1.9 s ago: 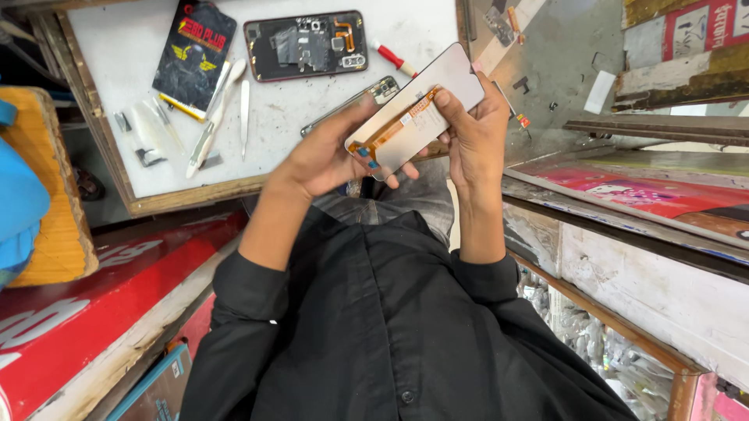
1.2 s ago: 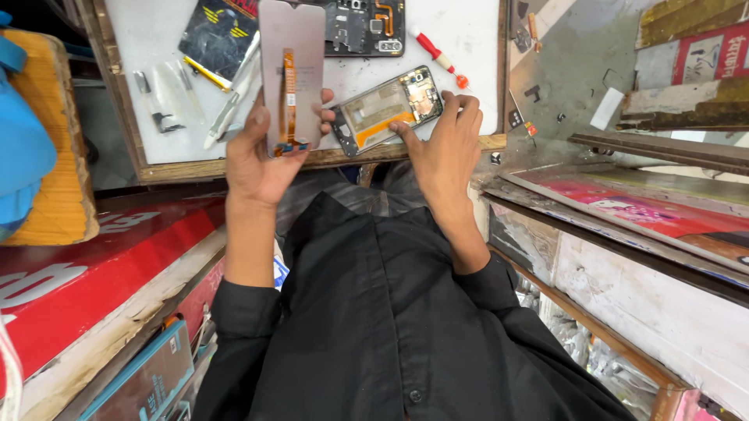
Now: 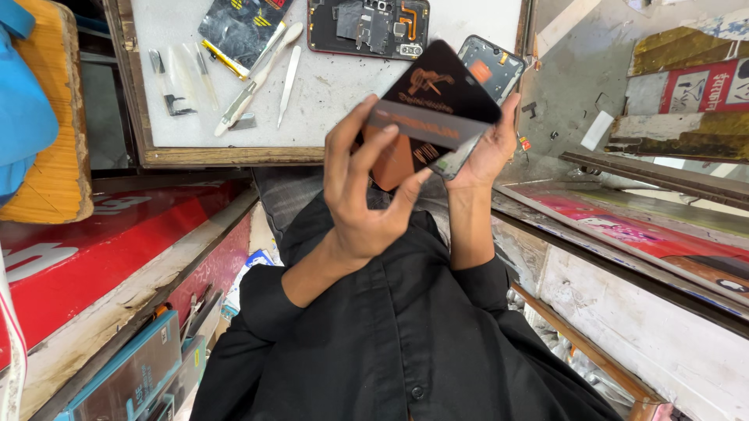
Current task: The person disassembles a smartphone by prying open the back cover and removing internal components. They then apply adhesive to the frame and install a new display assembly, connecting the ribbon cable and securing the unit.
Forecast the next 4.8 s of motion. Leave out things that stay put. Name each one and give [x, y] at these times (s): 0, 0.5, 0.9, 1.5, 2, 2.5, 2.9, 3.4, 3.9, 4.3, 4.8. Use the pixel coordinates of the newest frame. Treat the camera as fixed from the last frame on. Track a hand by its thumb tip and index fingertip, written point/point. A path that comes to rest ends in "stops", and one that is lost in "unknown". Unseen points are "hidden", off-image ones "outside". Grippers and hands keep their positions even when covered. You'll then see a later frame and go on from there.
phone display panel with black and orange film: [427, 119] [415, 151] [424, 138] [464, 123] [461, 117] [468, 108] [475, 112] [501, 139] [506, 147] [479, 128] [454, 124]
phone midframe with circuit board: [477, 99] [489, 85] [507, 89] [496, 120] [488, 115] [492, 105] [506, 108] [534, 133] [543, 135] [509, 118] [476, 117]
left hand: [428, 173]/[392, 127] [426, 198]/[394, 160] [429, 188]/[405, 143] [455, 185]/[441, 123] [459, 183]/[463, 121] [444, 183]/[456, 163] [452, 175]/[457, 170] [436, 197]/[430, 183] [426, 180]/[428, 182] [406, 176]/[424, 175] [450, 141]/[444, 110]
right hand: [520, 97]/[471, 68] [537, 92]/[488, 38] [531, 113]/[495, 47] [488, 155]/[472, 57] [495, 148]/[447, 68] [523, 80]/[464, 48] [535, 88]/[474, 46] [507, 142]/[491, 99] [562, 142]/[531, 104] [548, 109]/[507, 71] [493, 121]/[487, 107]

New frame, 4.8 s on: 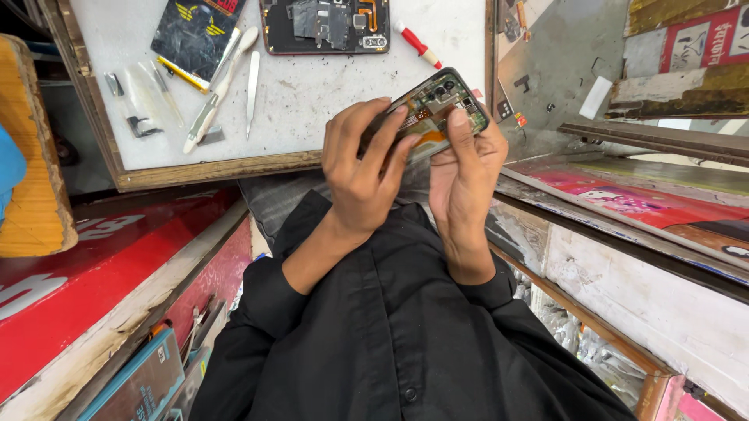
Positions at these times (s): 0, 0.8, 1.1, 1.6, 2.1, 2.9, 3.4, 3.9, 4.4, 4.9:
phone display panel with black and orange film: [421, 119] [403, 126] [399, 130] [397, 133] [400, 135] [393, 123] [385, 121] [382, 124] [376, 117] [397, 128]
phone midframe with circuit board: [421, 118] [405, 124] [402, 128] [399, 131] [401, 133] [393, 122] [385, 120] [382, 123] [376, 116] [397, 127]
phone battery with yellow edges: [183, 74] [183, 74] [183, 74] [183, 74] [183, 74] [183, 74] [183, 74] [183, 74] [207, 61] [219, 97]
left hand: [418, 137]/[406, 106] [398, 136]/[389, 123] [394, 139]/[386, 129] [392, 142]/[384, 132] [391, 145]/[385, 134] [227, 76]/[224, 55] [180, 10]/outside [227, 36]/[196, 10] [218, 29]/[195, 25] [225, 87]/[215, 82]
right hand: [462, 112]/[455, 97] [432, 125]/[433, 85] [416, 131]/[426, 88] [414, 130]/[422, 107] [416, 131]/[427, 110] [419, 100]/[426, 73] [412, 103]/[418, 86] [409, 108]/[414, 92] [403, 99]/[409, 88] [432, 108]/[427, 98]

